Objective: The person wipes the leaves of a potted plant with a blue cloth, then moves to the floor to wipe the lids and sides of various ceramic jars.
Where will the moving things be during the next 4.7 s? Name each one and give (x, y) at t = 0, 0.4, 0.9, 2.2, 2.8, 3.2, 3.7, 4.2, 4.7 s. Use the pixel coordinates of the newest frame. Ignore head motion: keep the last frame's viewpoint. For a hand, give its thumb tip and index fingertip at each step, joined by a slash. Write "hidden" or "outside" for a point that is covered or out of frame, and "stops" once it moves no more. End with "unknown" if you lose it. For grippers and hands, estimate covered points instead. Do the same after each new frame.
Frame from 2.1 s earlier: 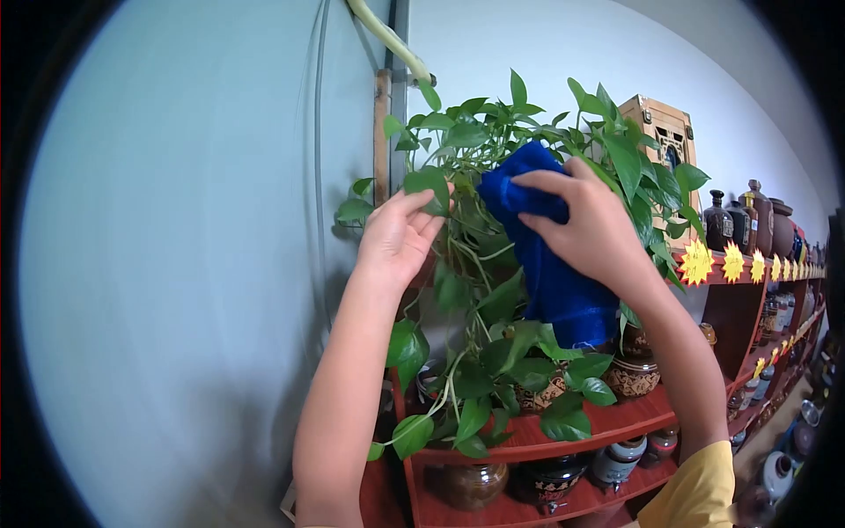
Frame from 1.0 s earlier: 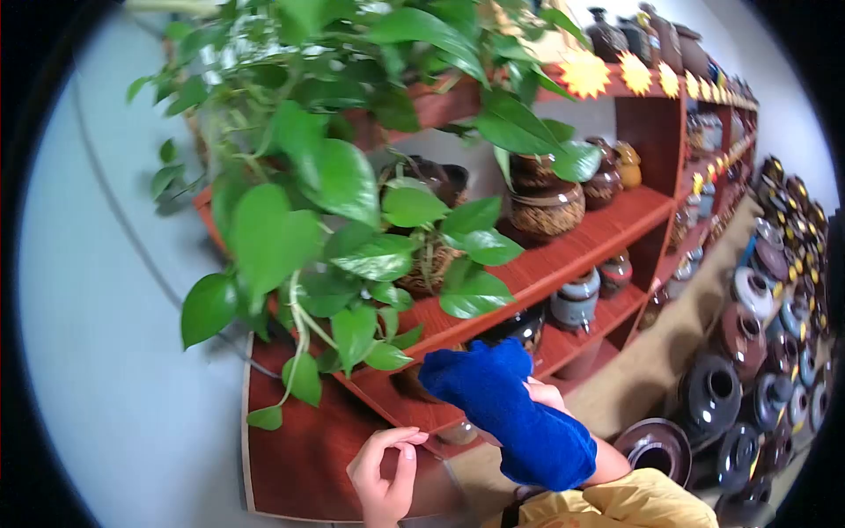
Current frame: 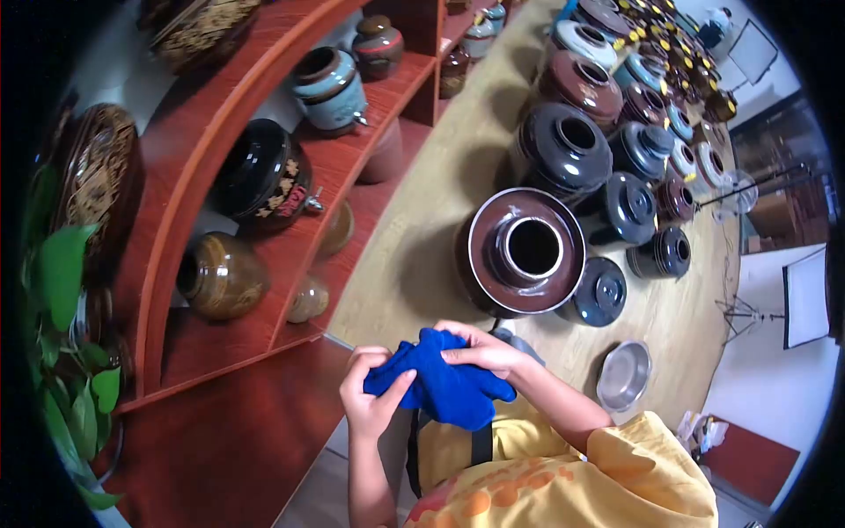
blue cloth: (440, 379) (539, 304) (579, 276) (565, 241) (561, 240) (547, 297) (531, 298) (484, 283) (510, 291)
left hand: (410, 369)/(389, 365) (517, 302)/(501, 306) (589, 305)/(569, 293) (600, 283)/(590, 278) (580, 275)/(573, 275) (525, 317)/(519, 313) (509, 306)/(498, 305) (468, 288)/(462, 285) (517, 304)/(513, 297)
right hand: (438, 356)/(426, 344) (556, 295)/(554, 289) (586, 256)/(586, 249) (561, 220)/(549, 219) (556, 216)/(543, 220) (558, 282)/(555, 278) (540, 305)/(551, 290) (479, 298)/(494, 298) (529, 302)/(527, 297)

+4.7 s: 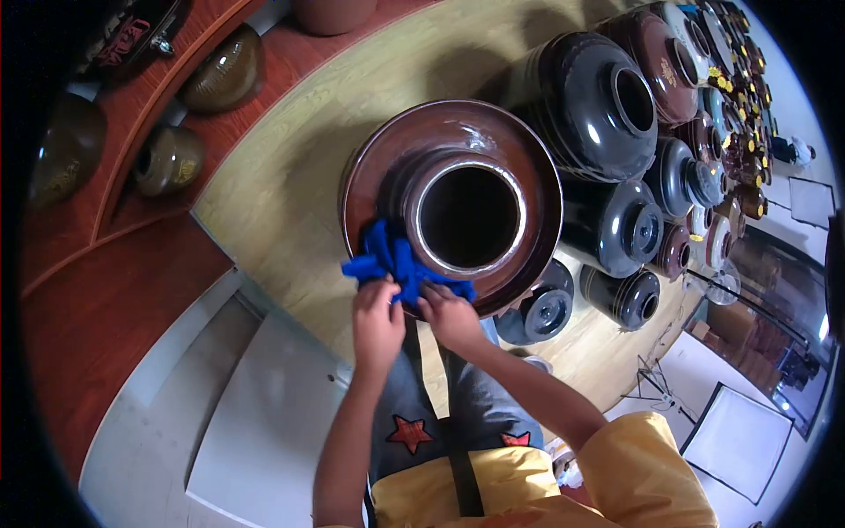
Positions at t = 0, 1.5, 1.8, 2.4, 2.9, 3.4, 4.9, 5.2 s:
blue cloth: (399, 271) (397, 136) (381, 169) (418, 145) (502, 151) (400, 161) (556, 314) (550, 309)
left hand: (396, 303)/(394, 289) (365, 193)/(355, 173) (390, 272)/(379, 255) (417, 233)/(396, 208) (418, 228)/(398, 203) (387, 276)/(367, 281) (515, 323)/(505, 284) (515, 325)/(509, 299)
right hand: (421, 301)/(424, 288) (394, 141)/(379, 143) (378, 195)/(382, 159) (452, 142)/(434, 124) (524, 165)/(519, 154) (374, 197)/(378, 192) (573, 299)/(556, 303) (596, 295)/(575, 289)

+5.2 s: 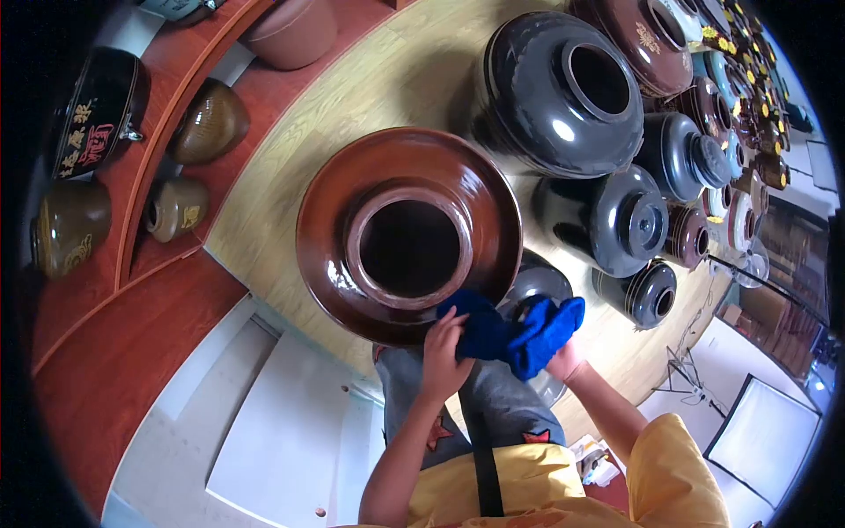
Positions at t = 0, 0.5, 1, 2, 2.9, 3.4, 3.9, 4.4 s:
blue cloth: (508, 333) (467, 307) (363, 317) (384, 148) (434, 121) (308, 199) (326, 296) (327, 296)
left hand: (472, 349)/(462, 325) (426, 347)/(399, 327) (317, 316)/(304, 307) (378, 178)/(377, 157) (343, 236)/(344, 221) (276, 305)/(274, 295) (231, 518)/(238, 512) outside
right hand: (564, 314)/(538, 309) (504, 318)/(527, 293) (380, 346)/(385, 318) (416, 129)/(412, 120) (461, 102)/(440, 97) (316, 192)/(328, 201) (332, 308)/(343, 283) (330, 303)/(344, 280)

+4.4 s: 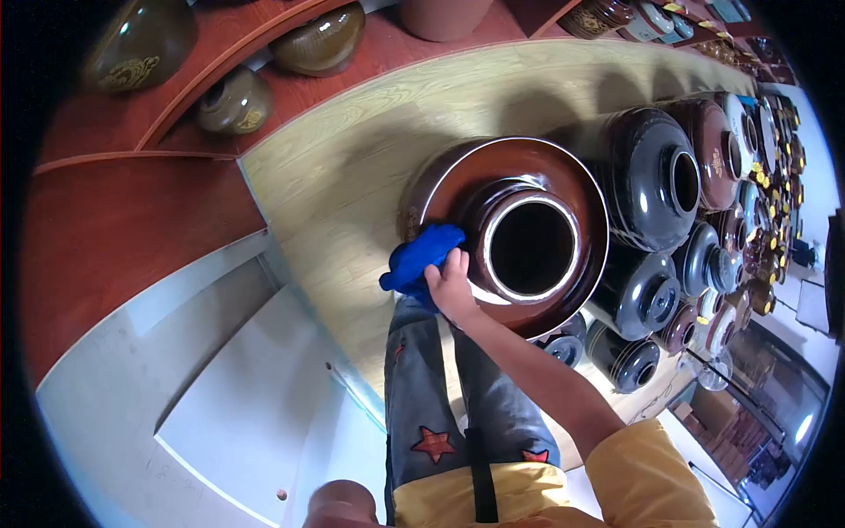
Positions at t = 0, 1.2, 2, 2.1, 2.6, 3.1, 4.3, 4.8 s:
blue cloth: (422, 260) (558, 296) (562, 295) (560, 299) (613, 308) (615, 281) (583, 201) (482, 325)
left hand: outside (486, 337)/(493, 325) (483, 338)/(480, 326) (483, 339)/(481, 326) (541, 360)/(547, 329) (547, 342)/(545, 321) (460, 311)/(462, 304) (422, 320)/(425, 312)
right hand: (426, 268)/(447, 251) (551, 316)/(561, 287) (548, 326)/(552, 311) (543, 328)/(547, 313) (625, 322)/(623, 298) (604, 304)/(626, 282) (587, 238)/(579, 207) (477, 359)/(471, 329)

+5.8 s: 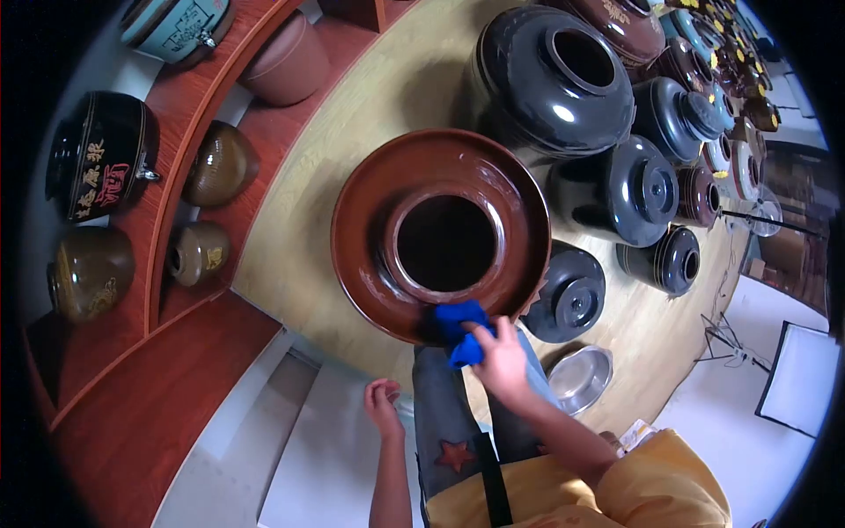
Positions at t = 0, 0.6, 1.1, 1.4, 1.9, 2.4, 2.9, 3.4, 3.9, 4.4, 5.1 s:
blue cloth: (462, 330) (546, 223) (469, 282) (420, 357) (441, 226) (416, 262) (433, 259) (444, 226) (517, 267) (525, 271) (451, 324)
left hand: (380, 387)/(384, 383) (403, 369)/(407, 366) (410, 364)/(415, 361) (398, 374)/(405, 371) (397, 375)/(402, 373) (395, 386)/(400, 383) (399, 333)/(388, 311) (388, 308)/(375, 281) (376, 311)/(375, 300) (419, 318)/(423, 309) (437, 336)/(422, 320)
right hand: (479, 358)/(470, 326) (551, 237)/(577, 199) (449, 323)/(428, 305) (451, 388)/(419, 362) (467, 231)/(456, 218) (441, 254)/(426, 245) (456, 263)/(438, 246) (487, 241)/(473, 214) (549, 264)/(520, 263) (554, 265)/(522, 266) (482, 383)/(465, 359)

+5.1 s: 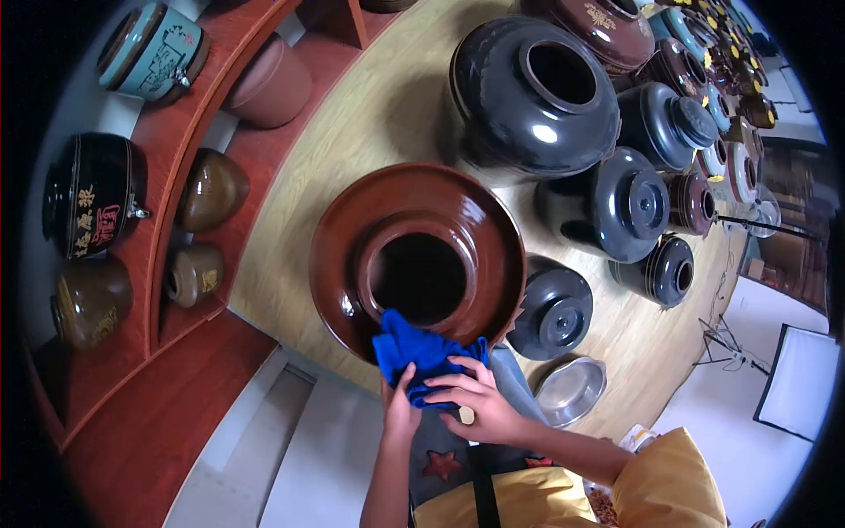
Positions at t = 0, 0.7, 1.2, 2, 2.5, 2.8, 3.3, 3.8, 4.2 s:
blue cloth: (422, 359) (475, 205) (366, 209) (431, 213) (477, 167) (449, 164) (344, 192) (322, 291) (381, 174)
left hand: (411, 368)/(399, 351) (367, 278)/(360, 262) (350, 313)/(353, 298) (330, 353)/(345, 342) (324, 312)/(312, 305) (322, 306)/(319, 301) (339, 317)/(346, 316) (326, 336)/(323, 323) (318, 253)/(319, 242)
right hand: (450, 416)/(430, 397) (467, 227)/(460, 216) (344, 246)/(333, 254) (465, 225)/(441, 203) (509, 155)/(505, 133) (423, 143)/(439, 140) (316, 227)/(325, 215) (314, 287)/(319, 272) (362, 158)/(377, 164)

